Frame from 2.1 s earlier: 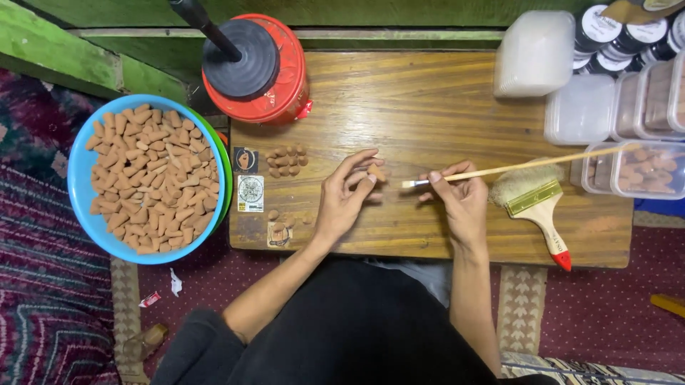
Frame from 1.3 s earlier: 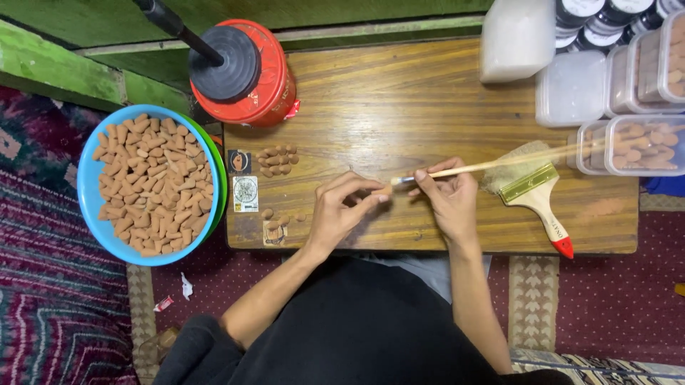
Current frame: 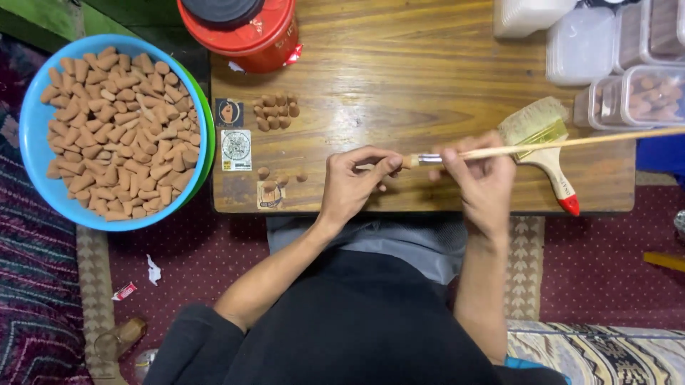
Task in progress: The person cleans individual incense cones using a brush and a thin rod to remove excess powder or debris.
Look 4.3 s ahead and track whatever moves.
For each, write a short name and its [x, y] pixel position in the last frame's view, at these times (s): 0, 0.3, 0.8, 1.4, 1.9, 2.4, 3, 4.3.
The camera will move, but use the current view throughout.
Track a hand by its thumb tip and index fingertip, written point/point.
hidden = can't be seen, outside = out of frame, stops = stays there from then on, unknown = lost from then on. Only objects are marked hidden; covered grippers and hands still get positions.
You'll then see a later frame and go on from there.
thin long-handled brush: [557, 144] [541, 154] [530, 172] [525, 167] [529, 159] [502, 135] [458, 117] [473, 122]
brown incense cone: [405, 161] [399, 165] [396, 163] [397, 161] [399, 176] [394, 175] [364, 166] [302, 139]
left hand: [400, 159]/[400, 155] [394, 163]/[395, 159] [393, 156]/[394, 154] [393, 152]/[395, 153] [403, 181]/[396, 168] [391, 176]/[394, 173] [361, 168]/[355, 158] [287, 135]/[285, 128]
right hand: [446, 149]/[461, 151] [440, 154]/[455, 156] [439, 174]/[458, 172] [442, 161]/[455, 161] [446, 168]/[459, 167] [428, 150]/[435, 150] [435, 167]/[459, 151] [288, 140]/[287, 126]

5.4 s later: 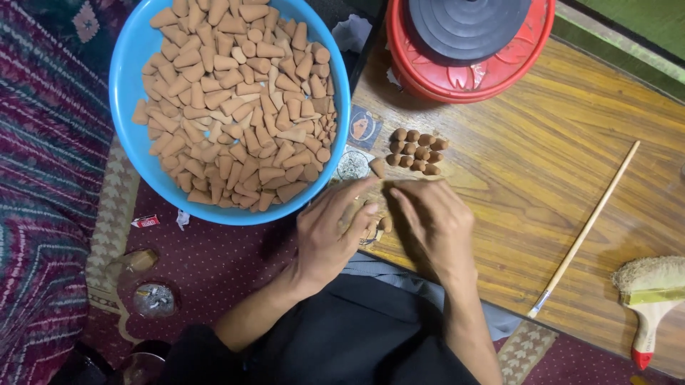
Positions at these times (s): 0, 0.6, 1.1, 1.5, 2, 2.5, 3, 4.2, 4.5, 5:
thin long-handled brush: [585, 229] [585, 229] [585, 229] [585, 229] [585, 229] [584, 215] [652, 296] [612, 349] [628, 313] [628, 278]
brown incense cone: [378, 167] [389, 164] [395, 177] [401, 189] [465, 234] [468, 217] [477, 217] [467, 216] [474, 210] [469, 220]
left hand: [377, 207]/[374, 179] [357, 206]/[361, 198] [355, 202]/[357, 193] [405, 219]/[402, 188] [513, 268]/[516, 255] [520, 257]/[529, 243] [525, 251]/[536, 247] [524, 252]/[529, 251] [523, 251]/[528, 250] [512, 249]/[515, 237]
right hand: [391, 193]/[394, 191] [387, 183]/[393, 176] [392, 222]/[377, 152] [402, 208]/[411, 203] [555, 285]/[567, 285] [589, 303]/[602, 288] [563, 262]/[589, 266] [538, 258]/[549, 266] [553, 249]/[564, 254] [571, 268]/[587, 271]

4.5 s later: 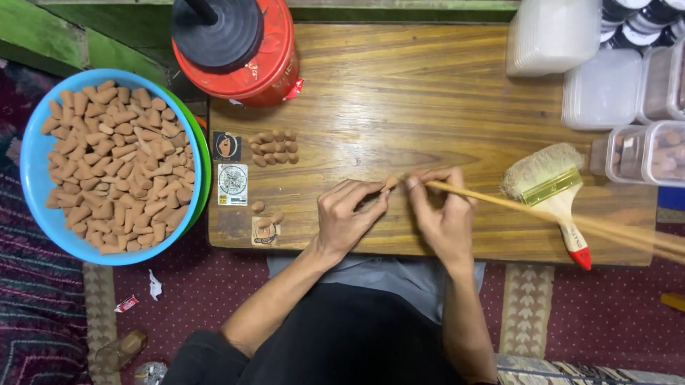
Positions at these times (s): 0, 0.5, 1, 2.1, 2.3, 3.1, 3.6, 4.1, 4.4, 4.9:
thin long-handled brush: [541, 216] [526, 184] [528, 203] [544, 212] [534, 196] [544, 197] [538, 191] [533, 186] [544, 192] [544, 193]
right hand: [409, 179]/[419, 180] [432, 189]/[450, 187] [430, 200]/[450, 197] [430, 177]/[447, 177] [422, 180]/[440, 180] [421, 186]/[438, 186] [420, 193]/[436, 188] [421, 191]/[439, 186] [430, 170]/[443, 169] [435, 171]/[449, 170]

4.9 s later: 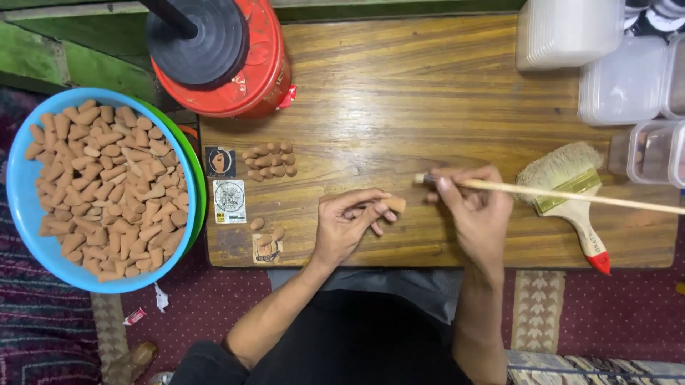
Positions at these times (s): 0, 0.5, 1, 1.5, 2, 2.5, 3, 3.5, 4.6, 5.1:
thin long-handled brush: [557, 194] [548, 182] [544, 207] [538, 227] [545, 209] [568, 207] [564, 196] [558, 198] [541, 201] [551, 198]
left hand: [387, 205]/[391, 194] [386, 204]/[390, 193] [378, 199]/[383, 196] [371, 197]/[377, 202] [376, 200]/[380, 200] [384, 205]/[387, 193] [394, 213]/[395, 202] [391, 211]/[394, 202] [377, 202]/[378, 191] [390, 213]/[403, 197]
right hand: [441, 180]/[455, 178] [440, 185]/[458, 184] [433, 205]/[454, 205] [412, 220]/[433, 220] [428, 192]/[446, 193] [434, 174]/[449, 176] [439, 182]/[455, 179] [444, 200]/[459, 198] [431, 195]/[440, 190] [429, 203]/[441, 197]

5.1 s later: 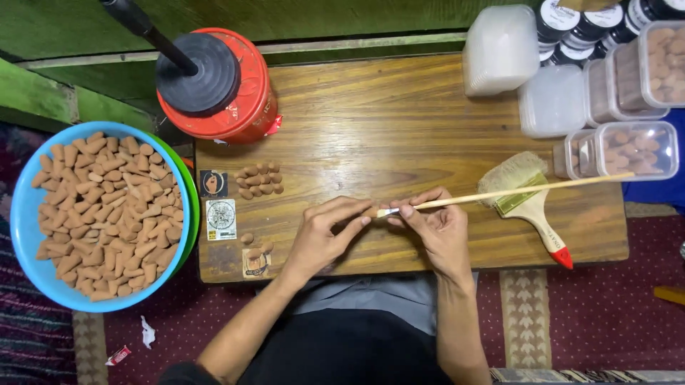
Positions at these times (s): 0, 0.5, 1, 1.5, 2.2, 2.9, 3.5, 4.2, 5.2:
thin long-handled brush: [503, 192] [529, 226] [517, 221] [531, 227] [519, 238] [516, 221] [540, 240] [510, 228] [517, 268]
brown incense cone: [371, 212] [382, 215] [378, 218] [378, 236] [367, 246] [376, 250] [382, 252] [372, 236] [369, 233]
left hand: [368, 216]/[378, 200] [375, 223]/[385, 212] [374, 223]/[384, 213] [374, 243]/[376, 229] [363, 253]/[364, 251] [368, 252]/[372, 256] [376, 256]/[376, 252] [368, 240]/[375, 233] [366, 238]/[373, 232]
right hand: [402, 206]/[413, 202] [421, 220]/[437, 216] [414, 222]/[430, 216] [421, 225]/[435, 221] [385, 240]/[402, 237] [411, 243]/[427, 235] [417, 219]/[429, 217] [404, 232]/[417, 227] [399, 241]/[415, 244]

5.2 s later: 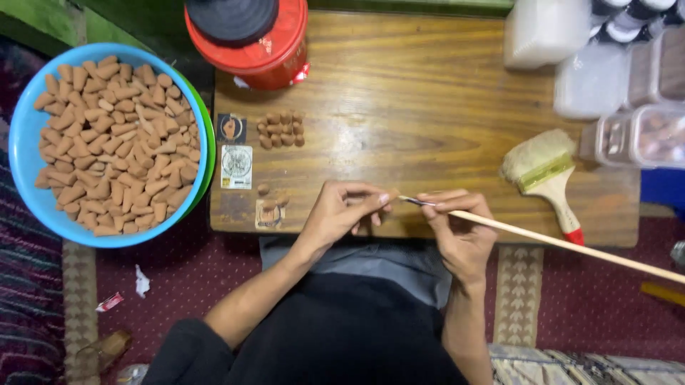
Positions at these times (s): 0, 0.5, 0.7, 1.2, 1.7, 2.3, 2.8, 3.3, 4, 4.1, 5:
thin long-handled brush: [541, 237] [541, 208] [536, 203] [540, 193] [527, 189] [523, 198] [522, 206] [523, 212] [525, 198] [520, 192] [543, 189]
brown incense cone: [390, 195] [393, 192] [397, 194] [400, 202] [401, 203] [389, 201] [388, 196] [394, 195] [396, 201] stops
right hand: [420, 204]/[436, 208] [416, 202]/[434, 201] [442, 194]/[455, 195] [437, 197]/[446, 194] [443, 192]/[454, 191] [416, 198]/[433, 198] [429, 208]/[446, 207] [430, 209]/[450, 210] [442, 188]/[457, 191] [425, 187]/[441, 188] [402, 211]/[402, 193]

